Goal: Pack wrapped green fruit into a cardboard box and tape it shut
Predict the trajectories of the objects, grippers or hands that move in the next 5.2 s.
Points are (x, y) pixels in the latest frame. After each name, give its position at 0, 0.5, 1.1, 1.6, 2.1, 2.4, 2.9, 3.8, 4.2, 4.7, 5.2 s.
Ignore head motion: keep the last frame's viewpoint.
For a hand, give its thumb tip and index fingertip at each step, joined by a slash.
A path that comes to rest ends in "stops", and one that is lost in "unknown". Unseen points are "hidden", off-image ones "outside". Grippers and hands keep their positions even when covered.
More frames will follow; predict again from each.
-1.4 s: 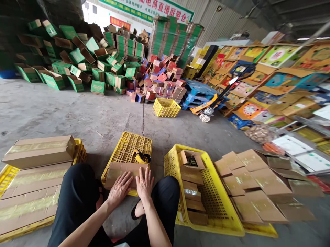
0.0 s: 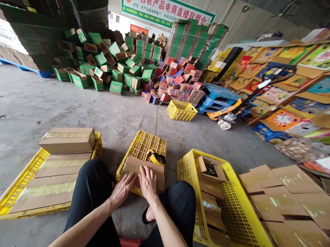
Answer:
left hand: (128, 184)/(136, 176) (123, 181)/(129, 171) (122, 181)/(128, 175) (121, 180)/(127, 172) (120, 177)/(125, 167) (125, 179)/(130, 172) (140, 182)/(141, 172) (159, 193)/(163, 177) (160, 190)/(166, 177) (139, 187)/(141, 173) (140, 185)/(134, 168)
right hand: (141, 174)/(140, 166) (133, 182)/(131, 171) (132, 174)/(131, 165) (127, 169)/(123, 162) (124, 181)/(121, 168) (131, 183)/(129, 171) (148, 179)/(148, 171) (163, 180)/(162, 175) (164, 183)/(160, 178) unknown

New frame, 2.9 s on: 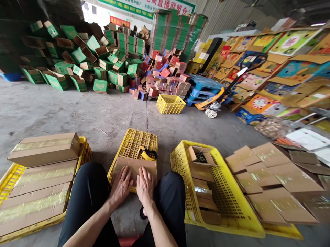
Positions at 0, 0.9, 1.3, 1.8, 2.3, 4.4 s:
left hand: (131, 179)/(132, 170) (152, 187)/(154, 171) (153, 184)/(158, 170) (132, 185)/(132, 171) (131, 183)/(125, 167) (119, 172)/(117, 163)
right hand: (139, 176)/(139, 167) (155, 174)/(154, 169) (156, 176)/(153, 172) unknown

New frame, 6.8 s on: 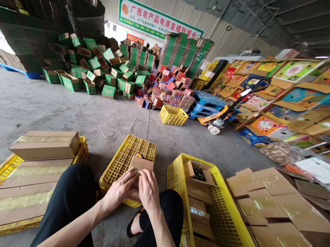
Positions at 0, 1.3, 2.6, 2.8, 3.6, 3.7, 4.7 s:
left hand: (132, 186)/(140, 175) (138, 187)/(143, 169) (136, 190)/(141, 176) (140, 190)/(143, 176) (147, 195)/(150, 179) (147, 195)/(149, 180) (140, 197)/(148, 185)
right hand: (143, 177)/(137, 173) (145, 173)/(140, 166) (152, 179)/(153, 168) (151, 180)/(152, 169) (153, 169)/(151, 162) (153, 167)/(150, 160) (153, 166)/(150, 161)

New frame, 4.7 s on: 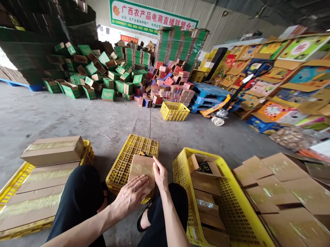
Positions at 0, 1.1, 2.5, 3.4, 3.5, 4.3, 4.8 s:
left hand: (143, 192)/(150, 179) (144, 176)/(143, 160) (136, 185)/(139, 173) stops
right hand: (154, 162)/(151, 157) (154, 162)/(151, 157) (148, 173)/(152, 165) unknown

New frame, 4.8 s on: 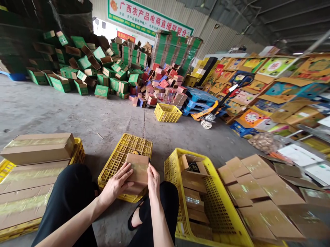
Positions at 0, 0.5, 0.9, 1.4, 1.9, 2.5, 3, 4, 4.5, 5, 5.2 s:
taped brown cardboard box: (136, 172) (137, 171) (139, 170) (138, 170) (139, 170) (139, 170) (139, 170) (143, 174) (139, 181) (126, 176) (128, 176)
left hand: (132, 181)/(134, 169) (144, 188)/(144, 169) (139, 182)/(140, 161) (135, 180)/(135, 159) (135, 180)/(136, 158) unknown

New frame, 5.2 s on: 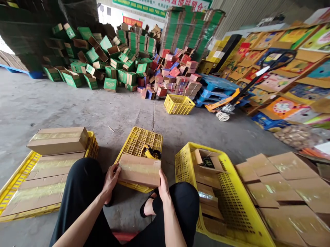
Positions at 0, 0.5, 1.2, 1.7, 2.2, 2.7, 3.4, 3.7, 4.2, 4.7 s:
left hand: (121, 166)/(120, 164) (127, 169)/(123, 161) (127, 170)/(123, 161) (124, 172)/(125, 163) (126, 173)/(126, 161) (144, 184)/(141, 169) (131, 182)/(132, 169) (129, 178)/(126, 165) (135, 176)/(130, 160) (137, 179)/(139, 168)
right hand: (161, 170)/(156, 166) (156, 172)/(158, 166) (130, 169)/(134, 162) (118, 170)/(122, 161) (149, 179)/(157, 172) (151, 180)/(155, 172) (151, 179)/(156, 172) (151, 179)/(156, 171) (145, 181)/(155, 171) (147, 181)/(150, 174)

